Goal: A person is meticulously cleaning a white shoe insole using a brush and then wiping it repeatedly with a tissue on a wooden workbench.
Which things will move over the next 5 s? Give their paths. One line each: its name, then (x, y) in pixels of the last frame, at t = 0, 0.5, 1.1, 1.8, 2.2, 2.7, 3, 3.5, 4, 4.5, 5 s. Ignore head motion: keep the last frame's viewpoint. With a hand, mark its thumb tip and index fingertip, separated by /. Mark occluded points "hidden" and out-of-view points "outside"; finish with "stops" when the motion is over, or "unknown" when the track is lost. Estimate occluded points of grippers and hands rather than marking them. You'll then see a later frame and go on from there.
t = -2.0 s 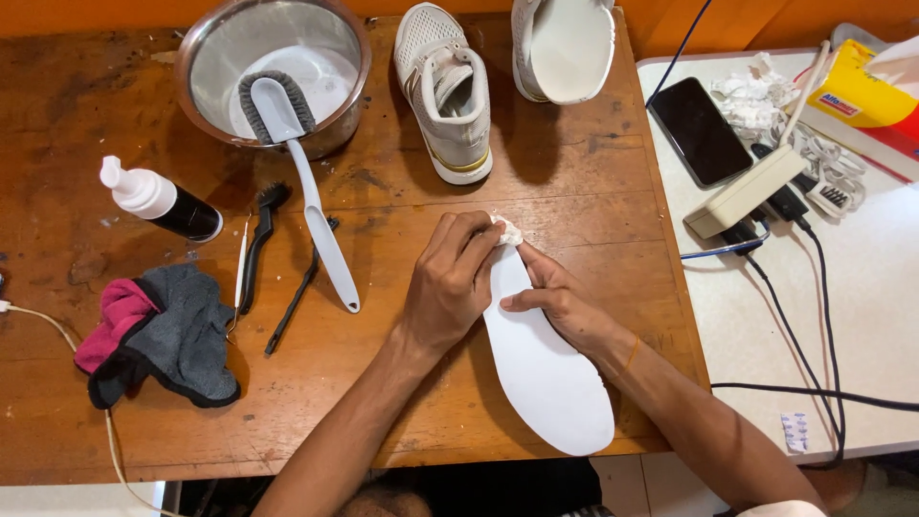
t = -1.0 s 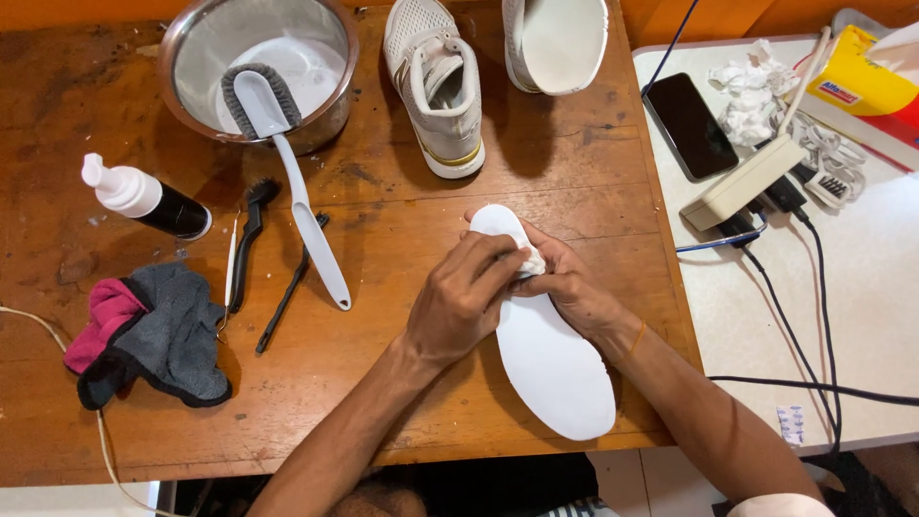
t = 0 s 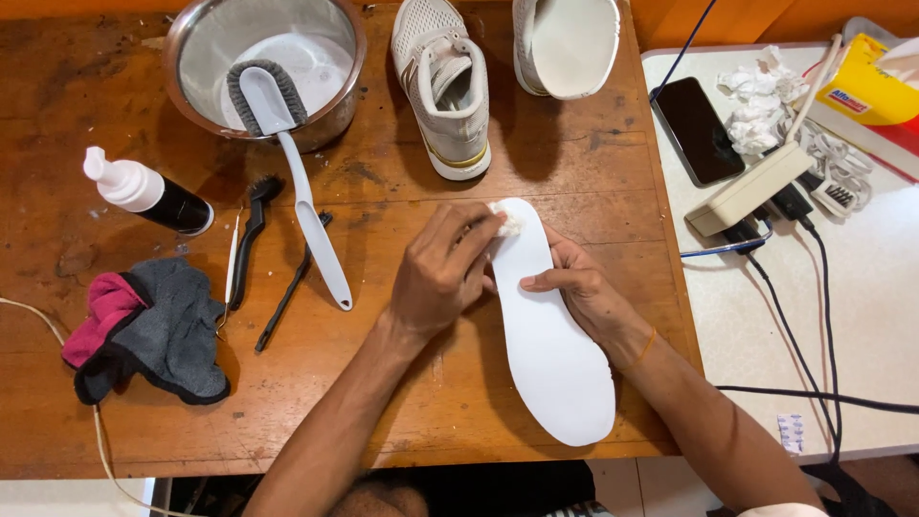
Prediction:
white shoe insole: (543, 327) (542, 332) (541, 337) (540, 337) (544, 334) (545, 334) (546, 335) (546, 328) (478, 281) (490, 268) (501, 270)
crumpled white tissue: (507, 224) (496, 226) (504, 222) (506, 227) (509, 230) (520, 235) (507, 216) (475, 236) (417, 178) (464, 193) (496, 196)
left hand: (498, 237)/(503, 223) (488, 238)/(494, 224) (499, 238)/(505, 224) (490, 242)/(503, 219) (499, 241)/(509, 220) (510, 241)/(520, 227) (494, 225)/(508, 208) (484, 240)/(488, 217) (420, 186)/(415, 161) (449, 205)/(462, 184) (481, 201)/(497, 188)
right hand: (522, 292)/(507, 222) (518, 305)/(491, 228) (512, 308)/(494, 228) (514, 305)/(500, 225) (514, 303)/(499, 225) (511, 303)/(497, 218) (510, 303)/(492, 219) (510, 299)/(472, 227) (510, 347)/(462, 228) (502, 324)/(476, 219) (507, 318)/(481, 218)

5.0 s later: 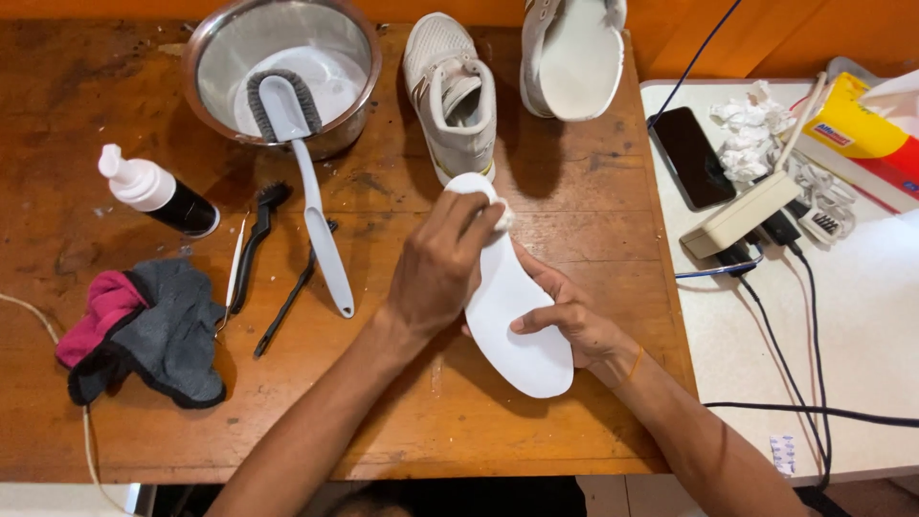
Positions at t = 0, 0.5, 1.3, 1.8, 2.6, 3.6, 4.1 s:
white shoe insole: (504, 289) (509, 282) (516, 268) (518, 260) (514, 290) (523, 245) (504, 199)
crumpled white tissue: (503, 217) (520, 244) (493, 199) (529, 301) (515, 229) (505, 227) (510, 219)
left hand: (487, 221)/(504, 209) (502, 255)/(520, 243) (468, 208)/(493, 191) (513, 309)/(541, 304) (501, 241)/(518, 226) (504, 235)/(510, 214) (499, 233)/(507, 219)
right hand: (509, 336)/(486, 238) (520, 334)/(502, 243) (532, 327)/(512, 235) (541, 315)/(523, 227) (534, 333)/(499, 254) (550, 301)/(515, 229) (541, 293)/(527, 240)

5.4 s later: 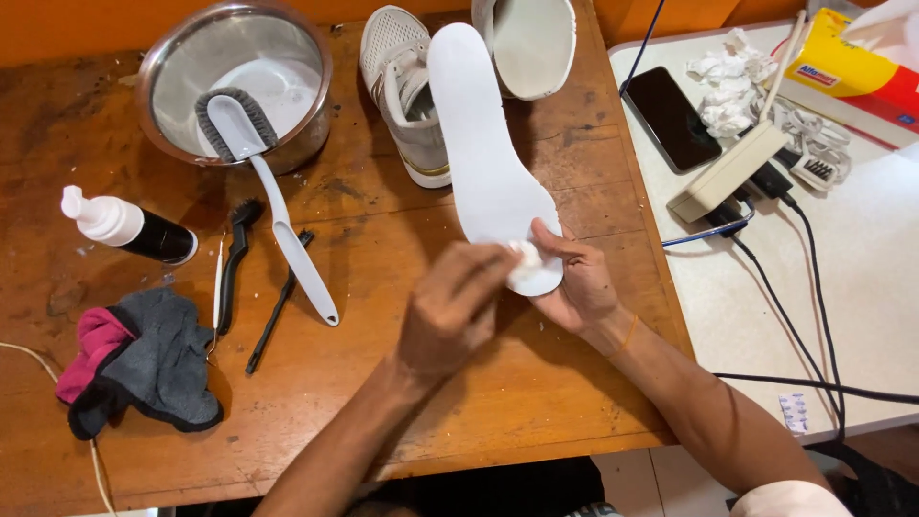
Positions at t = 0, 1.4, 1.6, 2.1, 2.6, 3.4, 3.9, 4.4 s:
white shoe insole: (488, 167) (477, 178) (465, 183) (464, 220) (460, 197) (472, 185) (490, 189) (497, 185)
crumpled white tissue: (524, 260) (516, 260) (484, 226) (456, 201) (509, 230) (532, 244) (553, 281) (559, 274)
left hand: (501, 273)/(516, 264) (512, 278)/(528, 269) (458, 250)/(479, 231) (444, 219)/(448, 190) (493, 244)/(507, 226) (517, 257)/(527, 241) (543, 288)/(560, 282) (544, 282)/(562, 275)
right hand: (527, 223)/(508, 200) (520, 245)/(507, 209) (522, 265)/(503, 219) (509, 311)/(480, 250) (512, 304)/(499, 241) (521, 303)/(506, 244) (567, 194)/(480, 212) (561, 205)/(490, 219)

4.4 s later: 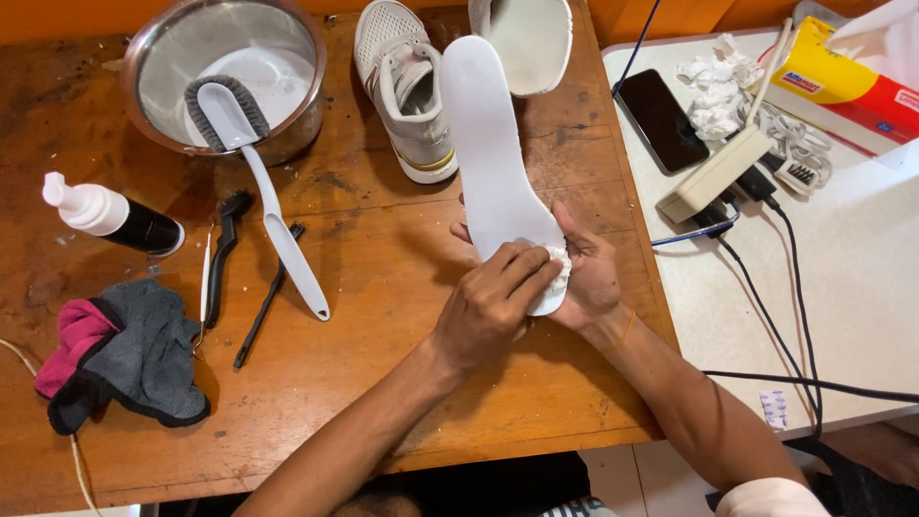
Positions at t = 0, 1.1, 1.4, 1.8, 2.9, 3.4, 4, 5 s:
white shoe insole: (497, 178) (531, 161) (532, 167) (527, 165) (524, 181) (524, 179) (513, 180) (504, 189)
crumpled white tissue: (556, 267) (554, 271) (561, 283) (553, 232) (463, 247) (480, 259) (513, 249) (514, 221)
left hand: (541, 275)/(559, 268) (543, 283)/(553, 279) (551, 284)/(564, 283) (539, 240)/(553, 240) (451, 248)/(467, 215) (490, 267)/(499, 231) (508, 271)/(507, 230) (509, 240)/(513, 220)
right hand: (559, 200)/(490, 212) (578, 187)/(493, 174) (596, 178)/(501, 167) (586, 177)/(488, 168) (568, 182)/(494, 187) (573, 177)/(492, 185) (576, 186)/(485, 195) (556, 200)/(482, 206)

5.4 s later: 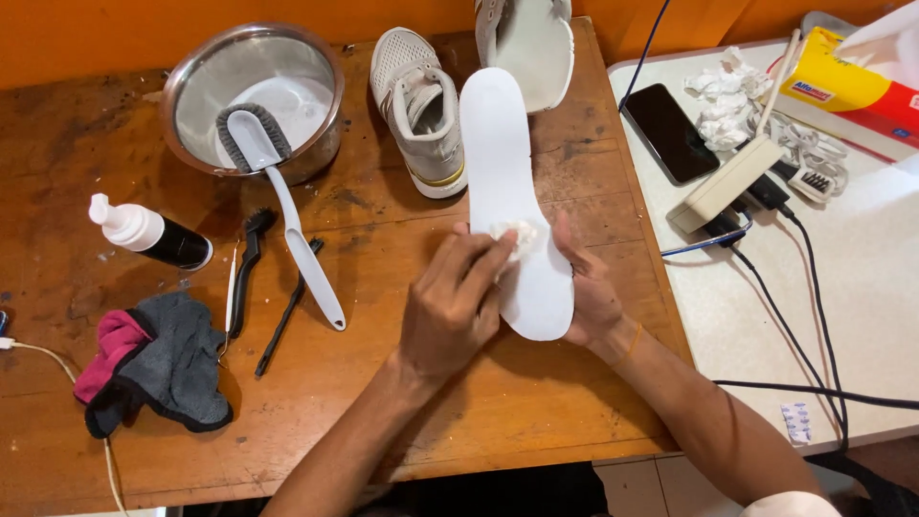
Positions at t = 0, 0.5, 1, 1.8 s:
white shoe insole: (507, 203) (506, 203) (512, 211) (527, 199)
crumpled white tissue: (518, 237) (537, 242) (547, 249) (533, 267)
left hand: (505, 265)/(514, 242) (528, 259)/(530, 237) (537, 267)/(549, 250) (523, 282)/(529, 256)

